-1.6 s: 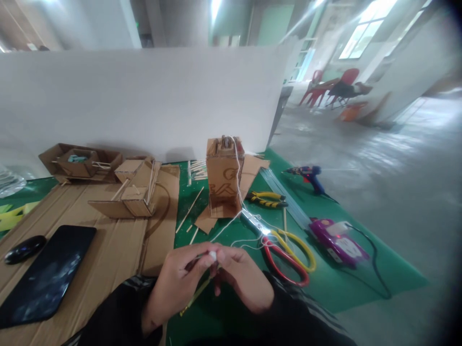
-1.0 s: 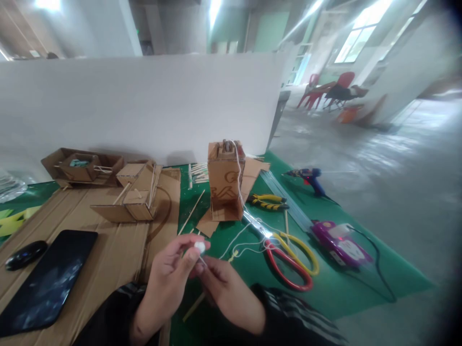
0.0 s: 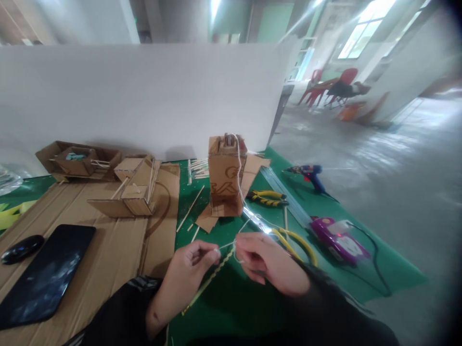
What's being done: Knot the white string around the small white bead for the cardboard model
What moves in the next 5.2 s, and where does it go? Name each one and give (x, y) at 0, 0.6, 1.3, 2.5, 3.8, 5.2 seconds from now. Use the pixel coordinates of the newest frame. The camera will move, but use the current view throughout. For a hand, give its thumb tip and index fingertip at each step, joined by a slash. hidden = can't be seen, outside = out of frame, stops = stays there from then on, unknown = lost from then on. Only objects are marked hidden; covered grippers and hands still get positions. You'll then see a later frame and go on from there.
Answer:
small white bead: (217, 258) (212, 244) (214, 252) (215, 253) (220, 257) (220, 257)
left hand: (218, 251)/(219, 251) (210, 242)/(213, 234) (212, 242)/(214, 245) (217, 253)/(220, 242) (220, 252)/(222, 251) (220, 253)/(220, 253)
right hand: (236, 240)/(250, 260) (213, 264)/(215, 282) (219, 245)/(218, 249) (226, 246)/(227, 252) (227, 245)/(228, 253) (222, 254)/(229, 263)

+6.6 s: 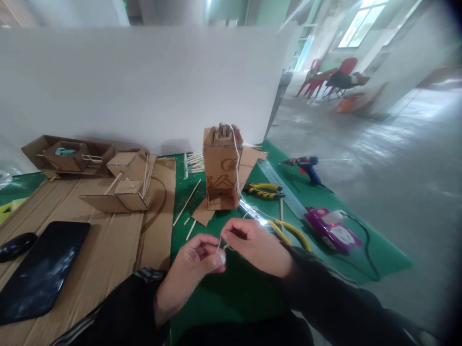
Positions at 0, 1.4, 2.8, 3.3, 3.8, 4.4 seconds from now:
small white bead: (222, 258) (217, 250) (220, 258) (213, 247) (219, 254) (217, 252)
white string: (243, 213) (243, 220) (236, 215) (241, 232) (246, 211) (245, 213)
left hand: (220, 255)/(218, 243) (217, 244)/(218, 241) (222, 251)/(222, 244) (212, 242)/(213, 241) (220, 250)/(218, 250) (215, 243)/(213, 245)
right hand: (224, 234)/(224, 243) (221, 245)/(220, 256) (225, 231)/(226, 241) (213, 257)/(214, 273) (221, 240)/(219, 248) (221, 244)/(220, 255)

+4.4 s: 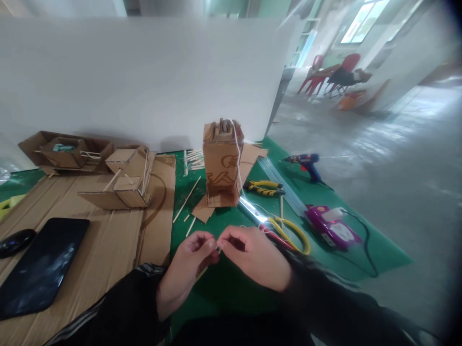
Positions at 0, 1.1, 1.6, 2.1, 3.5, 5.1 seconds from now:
white string: (245, 210) (244, 209) (242, 234) (253, 225) (252, 234) (247, 248)
left hand: (215, 239)/(213, 242) (221, 247)/(217, 248) (213, 238)/(209, 243) (216, 243)/(207, 249) (212, 240)/(204, 244) (211, 241)/(210, 252)
right hand: (221, 241)/(220, 251) (223, 231)/(223, 239) (214, 252)/(214, 268) (215, 245)/(218, 259) (210, 254)/(219, 271) (353, 194)/(401, 168)

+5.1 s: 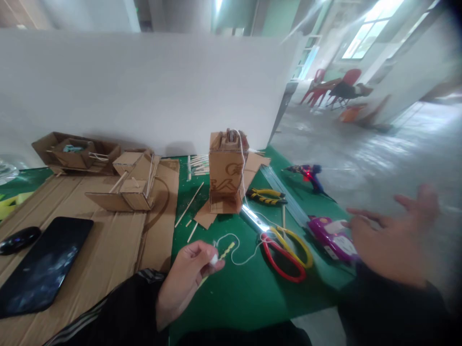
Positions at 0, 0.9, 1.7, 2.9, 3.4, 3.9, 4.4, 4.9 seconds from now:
small white bead: (214, 259) (224, 246) (221, 254) (206, 240) (206, 237) (207, 238) (214, 242) (214, 244)
white string: (250, 257) (252, 224) (253, 227) (256, 249) (257, 247) (243, 202) stops
left hand: (214, 247)/(212, 259) (219, 256)/(224, 251) (213, 262)/(226, 249) (205, 242)/(209, 236) (205, 241)/(209, 235) (208, 241)/(211, 238) stops
right hand: (356, 208)/(403, 184) (225, 248)/(223, 246) (222, 258)/(220, 255) unknown

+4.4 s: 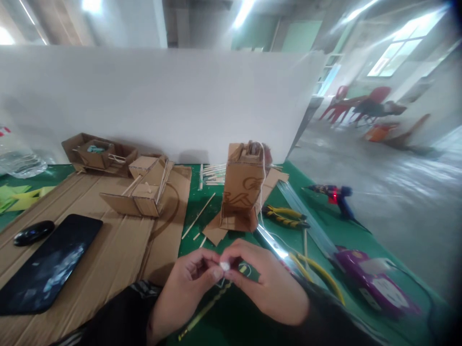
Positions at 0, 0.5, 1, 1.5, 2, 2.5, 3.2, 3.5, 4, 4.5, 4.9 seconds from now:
small white bead: (225, 265) (225, 268) (222, 261) (221, 263) (222, 261) (221, 262) (220, 263) (220, 263) (219, 264) (217, 260) (221, 267)
left hand: (223, 265)/(225, 264) (222, 266)/(221, 262) (219, 264)/(220, 249) (216, 267)/(216, 247) (213, 268)/(222, 253) (212, 268)/(223, 263) (219, 269)/(222, 256) (217, 267)/(223, 259) (214, 268)/(219, 261) (212, 264)/(216, 257) (216, 270)/(222, 267)
right hand: (227, 268)/(223, 268) (221, 276)/(220, 266) (225, 263)/(219, 258) (220, 273)/(215, 259) (225, 262)/(220, 259) (223, 260)/(218, 258) (224, 265)/(216, 260) (225, 260)/(221, 249) (232, 255)/(230, 260) (233, 264)/(230, 268) (233, 268)/(230, 272)

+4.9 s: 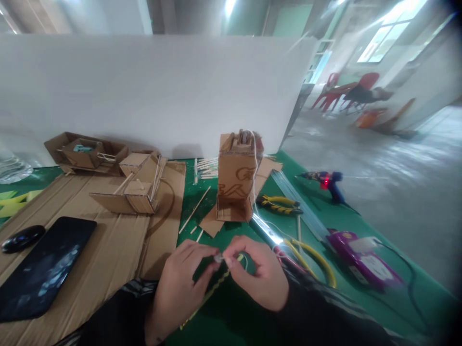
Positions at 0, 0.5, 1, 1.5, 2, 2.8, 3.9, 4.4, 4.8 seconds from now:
small white bead: (218, 258) (213, 258) (208, 249) (220, 265) (220, 263) (205, 246) (223, 272) (216, 258) (219, 262)
white string: (256, 211) (255, 211) (256, 211) (257, 210) (257, 211) (257, 211) (248, 224) (238, 205) (235, 215)
tall cardboard tower model: (237, 177) (237, 177) (237, 177) (237, 177) (237, 177) (237, 177) (231, 174) (193, 180) (193, 180)
left hand: (213, 261)/(219, 257) (209, 261)/(215, 256) (208, 256)/(204, 252) (219, 265)/(218, 264) (217, 270)/(227, 253) (204, 252)/(207, 240) (222, 277)/(232, 273) (215, 264)/(223, 256) (217, 267)/(225, 260)
right hand: (229, 257)/(226, 261) (221, 254)/(219, 261) (216, 264)/(214, 275) (230, 259)/(223, 264) (225, 248)/(216, 254) (220, 269)/(217, 279) (248, 235)/(233, 216) (226, 248)/(227, 257) (225, 245)/(223, 253)

